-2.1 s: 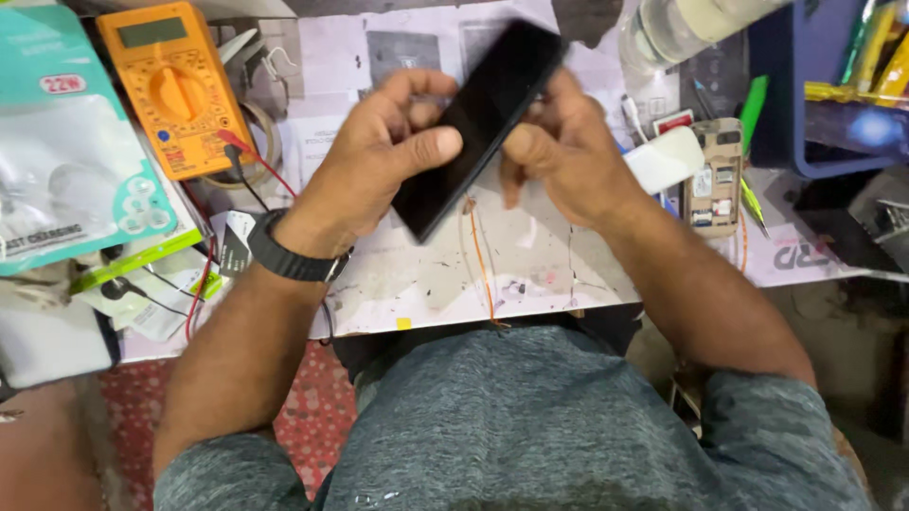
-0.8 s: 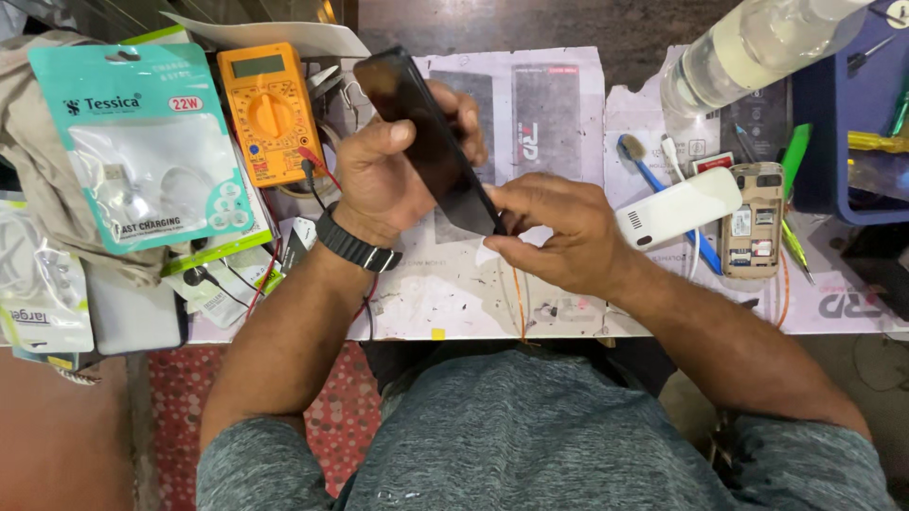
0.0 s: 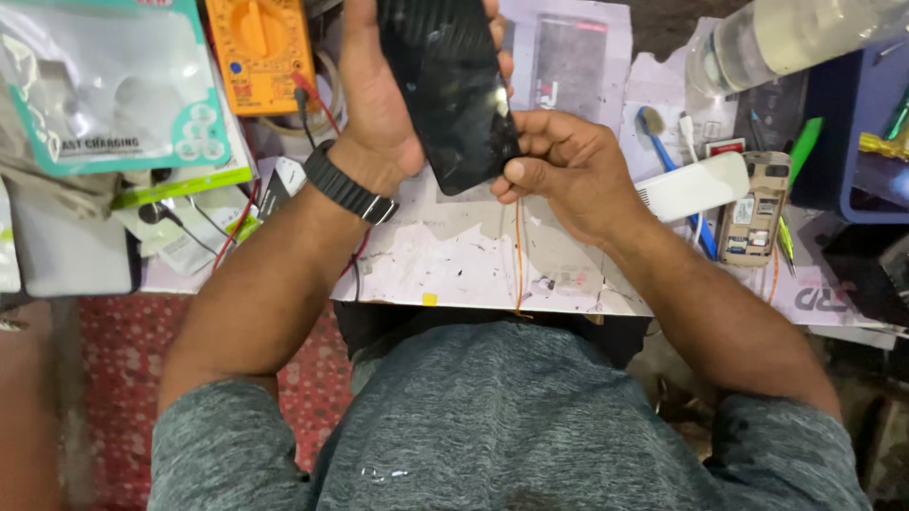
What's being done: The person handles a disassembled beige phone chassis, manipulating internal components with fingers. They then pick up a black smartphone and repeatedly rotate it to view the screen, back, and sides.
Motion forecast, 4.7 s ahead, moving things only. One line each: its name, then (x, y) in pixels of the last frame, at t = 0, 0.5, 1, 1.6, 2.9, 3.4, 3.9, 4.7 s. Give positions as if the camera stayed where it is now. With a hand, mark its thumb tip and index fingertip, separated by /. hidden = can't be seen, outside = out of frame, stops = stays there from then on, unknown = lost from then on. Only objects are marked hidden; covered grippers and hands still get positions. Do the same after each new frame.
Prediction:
black smartphone: (446, 82) hidden hidden (442, 37) (428, 45) (433, 47) stops
right hand: (511, 163)/(496, 127) (553, 129)/(556, 100) (548, 137)/(552, 114) (483, 138)/(475, 134) (481, 157)/(475, 125) stops

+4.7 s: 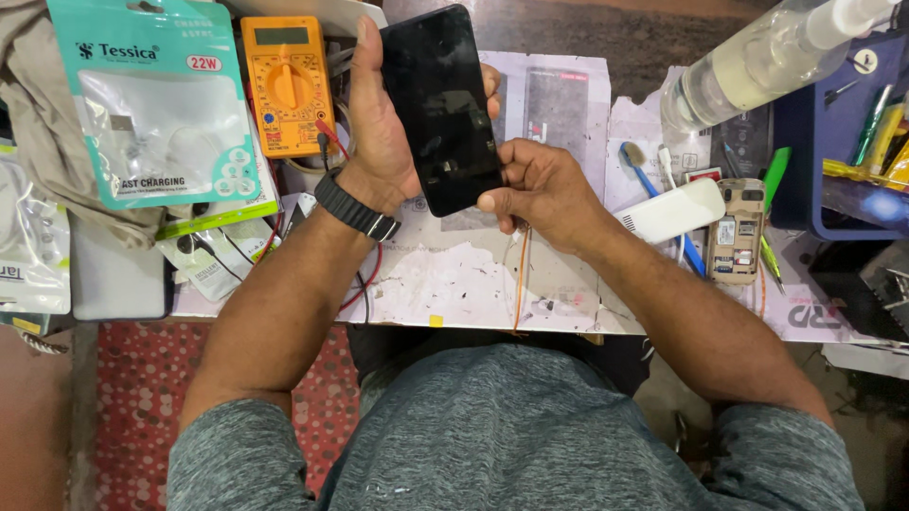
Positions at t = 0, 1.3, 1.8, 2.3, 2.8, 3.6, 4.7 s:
black smartphone: (442, 111) (439, 114) (441, 124) (444, 130) (447, 146) (450, 118) (442, 112)
left hand: (352, 25)/(466, 59) (352, 31)/(464, 77) (357, 35)/(470, 84) (357, 34)/(467, 94) (368, 42)/(460, 115) (353, 30)/(480, 87) (348, 30)/(476, 82)
right hand: (480, 200)/(477, 176) (479, 200)/(478, 179) (480, 204)/(482, 183) (480, 244)/(493, 203) (475, 254)/(490, 205) (492, 223)/(493, 200) (494, 201)/(490, 186)

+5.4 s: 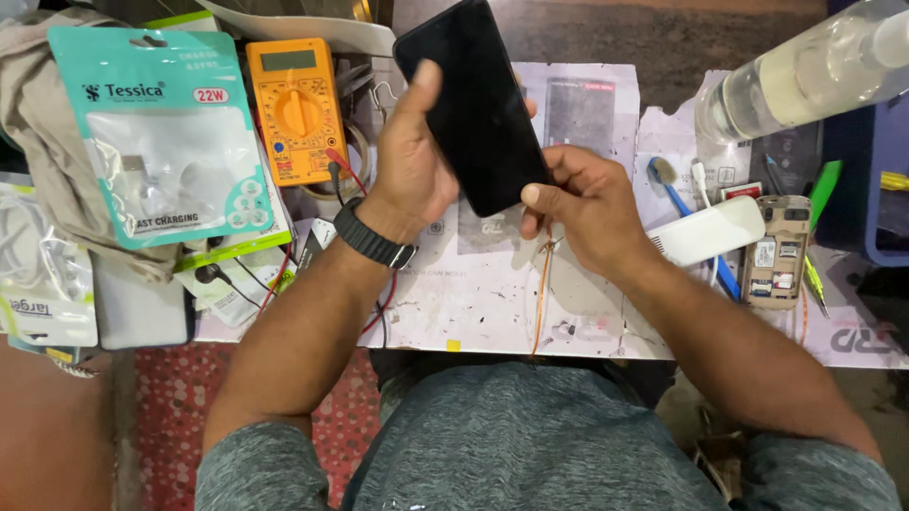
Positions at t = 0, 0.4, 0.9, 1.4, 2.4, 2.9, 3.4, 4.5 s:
black smartphone: (473, 106) (477, 123) (476, 137) (476, 141) (471, 150) (472, 150) (495, 93) (546, 137)
left hand: (414, 65)/(484, 61) (443, 90)/(466, 73) (443, 106)/(471, 74) (441, 106)/(475, 77) (419, 87)/(482, 86) (419, 84)/(485, 84) (460, 71)/(469, 41) (500, 99)/(482, 49)
right hand: (526, 192)/(520, 174) (516, 212)/(526, 175) (511, 224)/(518, 190) (509, 230)/(516, 194) (503, 235)/(509, 207) (501, 234)/(507, 207) (546, 172)/(543, 157) (578, 130)/(544, 165)

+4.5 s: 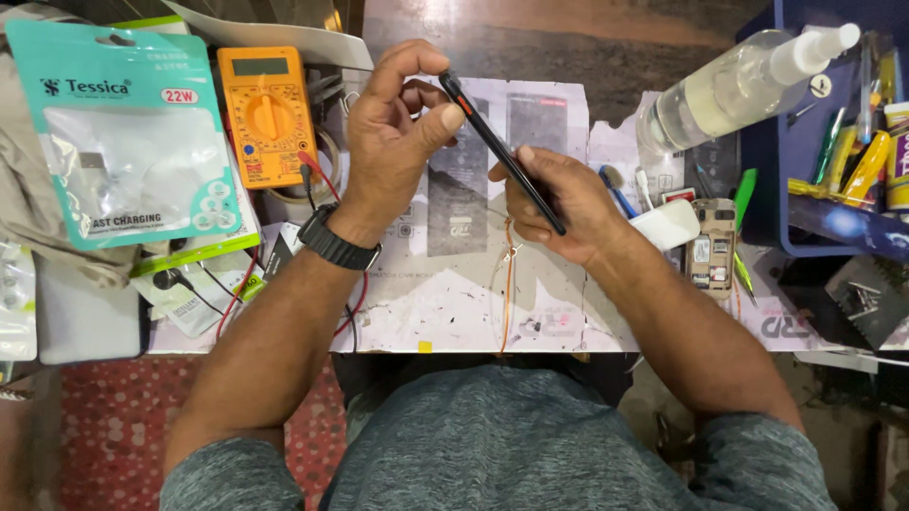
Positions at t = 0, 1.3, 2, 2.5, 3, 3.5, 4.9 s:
black smartphone: (501, 152) (475, 142) (471, 140) (461, 128) (467, 129) (477, 133) (479, 123)
left hand: (459, 117)/(441, 73) (458, 120)/(469, 85) (448, 110)/(461, 82) (436, 101)/(448, 62) (435, 102)/(424, 78) (432, 98)/(433, 73) (455, 142)/(465, 77)
right hand: (529, 146)/(500, 179) (503, 205)/(519, 143) (477, 236)/(503, 147) (478, 226)/(488, 153) (479, 224)/(489, 155) (501, 206)/(487, 163) (531, 186)/(498, 154)

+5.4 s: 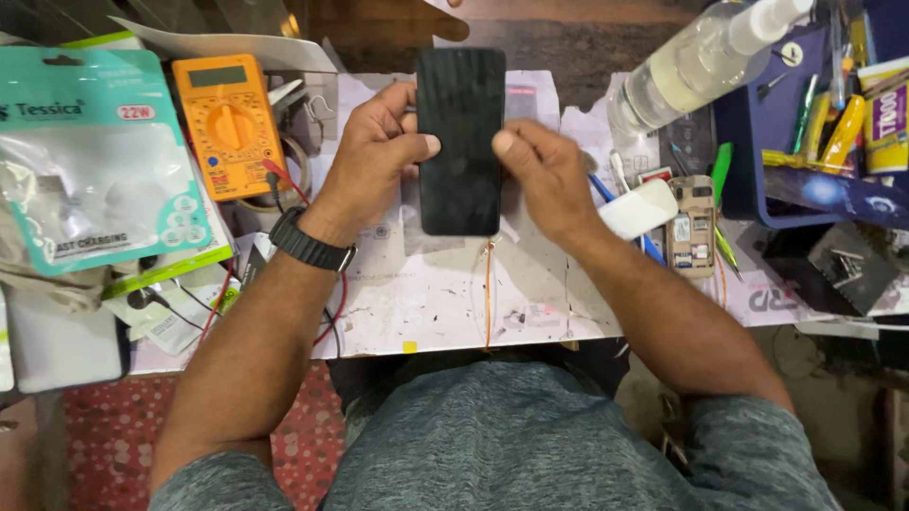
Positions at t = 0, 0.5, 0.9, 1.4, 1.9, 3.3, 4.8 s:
black smartphone: (460, 142) (480, 174) (479, 173) (478, 172) (478, 171) (456, 173) (476, 183)
left hand: (433, 144)/(445, 103) (455, 173)/(477, 136) (451, 171)/(472, 135) (450, 170)/(471, 134) (450, 170)/(471, 132) (411, 144)/(404, 103) (463, 160)/(448, 128)
right hand: (504, 139)/(490, 150) (539, 122)/(527, 138) (542, 129)/(519, 134) (539, 131)/(514, 135) (538, 130)/(513, 131) (480, 212)/(449, 161) (514, 198)/(462, 159)

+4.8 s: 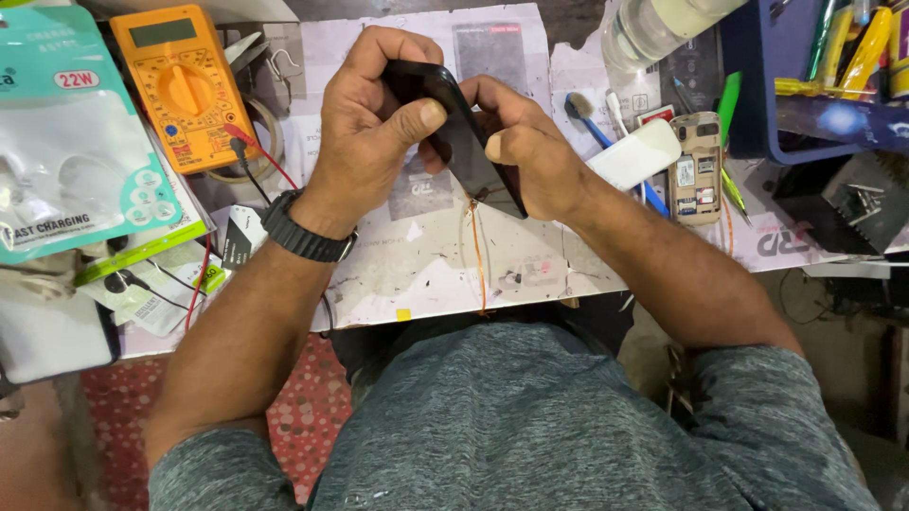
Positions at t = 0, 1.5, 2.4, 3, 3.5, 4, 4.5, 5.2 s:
black smartphone: (456, 138) (450, 138) (447, 135) (418, 106) (434, 128) (434, 132) stops
left hand: (437, 111)/(420, 76) (432, 109)/(418, 76) (427, 98)/(417, 71) (391, 68)/(377, 33) (409, 94)/(398, 56) (412, 101)/(401, 60) (409, 99)/(393, 64) (410, 102)/(392, 70)
right hand: (499, 152)/(441, 112) (491, 148)/(437, 109) (482, 133)/(431, 103) (456, 170)/(408, 110) (474, 120)/(404, 107) (472, 131)/(407, 102) (469, 141)/(408, 107) (469, 145)/(407, 111)

